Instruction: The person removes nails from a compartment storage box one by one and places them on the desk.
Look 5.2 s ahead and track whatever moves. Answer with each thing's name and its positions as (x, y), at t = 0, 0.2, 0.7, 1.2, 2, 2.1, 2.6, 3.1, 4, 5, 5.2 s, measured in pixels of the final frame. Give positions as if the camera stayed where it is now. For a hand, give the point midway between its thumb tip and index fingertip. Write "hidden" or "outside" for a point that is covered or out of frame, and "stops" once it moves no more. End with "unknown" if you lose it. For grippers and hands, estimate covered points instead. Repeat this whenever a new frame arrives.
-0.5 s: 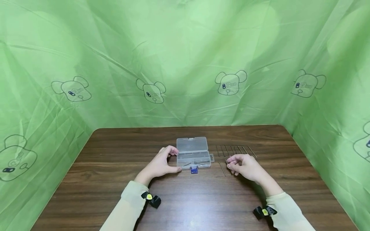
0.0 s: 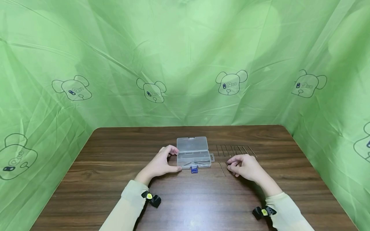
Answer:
thin metal nail: hidden hidden hidden hidden hidden hidden (188, 164) (188, 164) (187, 158) (199, 149) (206, 149)
right hand: (228, 168) (228, 168) (226, 168) (223, 162) (189, 160) (186, 161) (182, 165) (182, 166) (182, 162) (199, 150) (206, 150)

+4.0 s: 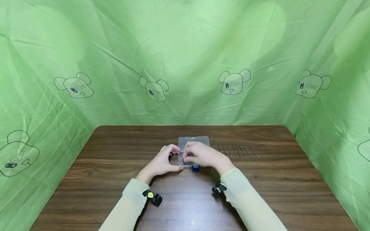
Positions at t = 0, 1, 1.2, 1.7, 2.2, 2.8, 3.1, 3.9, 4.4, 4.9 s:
thin metal nail: (188, 158) (201, 148) (208, 149) (223, 155) (231, 161) (235, 168) stops
right hand: (184, 162) (201, 149) (208, 150) (224, 159) (231, 165) (234, 170) (234, 170) (226, 157) (209, 155) (202, 162)

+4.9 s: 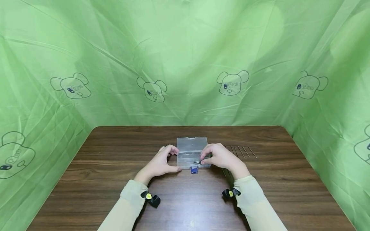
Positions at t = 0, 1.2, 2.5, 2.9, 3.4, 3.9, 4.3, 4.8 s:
thin metal nail: (201, 162) (202, 162) (202, 155) (211, 151) (231, 151) (237, 156) (237, 162) (238, 168)
right hand: (201, 163) (201, 166) (203, 158) (211, 152) (232, 153) (239, 161) (238, 166) (238, 169)

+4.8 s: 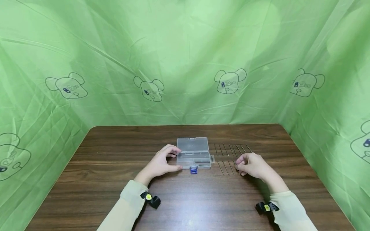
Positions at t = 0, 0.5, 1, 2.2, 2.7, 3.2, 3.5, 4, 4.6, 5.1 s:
thin metal nail: hidden hidden hidden (200, 163) (200, 161) (199, 156) (201, 152) (223, 148) (241, 159) (242, 166)
right hand: (236, 168) (234, 160) (208, 156) (199, 166) (199, 165) (199, 159) (201, 155) (224, 151) (241, 162) (242, 168)

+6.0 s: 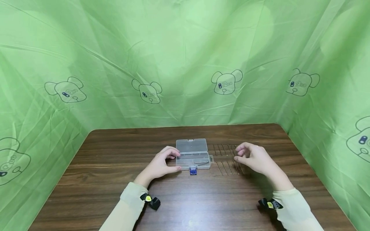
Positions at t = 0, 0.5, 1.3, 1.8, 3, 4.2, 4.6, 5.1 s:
thin metal nail: hidden hidden (199, 164) (199, 164) (202, 163) (200, 162) (199, 153) (209, 149)
right hand: (235, 156) (202, 156) (199, 165) (199, 166) (203, 164) (202, 163) (201, 155) (210, 151)

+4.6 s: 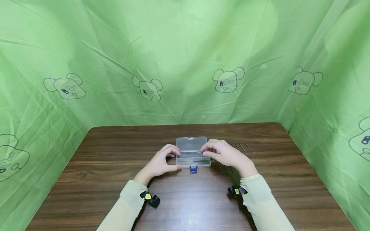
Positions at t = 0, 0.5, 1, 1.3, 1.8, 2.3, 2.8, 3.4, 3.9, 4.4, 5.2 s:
thin metal nail: (199, 152) (210, 148) (233, 146) (244, 154) (247, 164) stops
right hand: (201, 154) (211, 150) (235, 151) (245, 158) (248, 167) (246, 167) (244, 157) (211, 153) (199, 158) (199, 162) (199, 164)

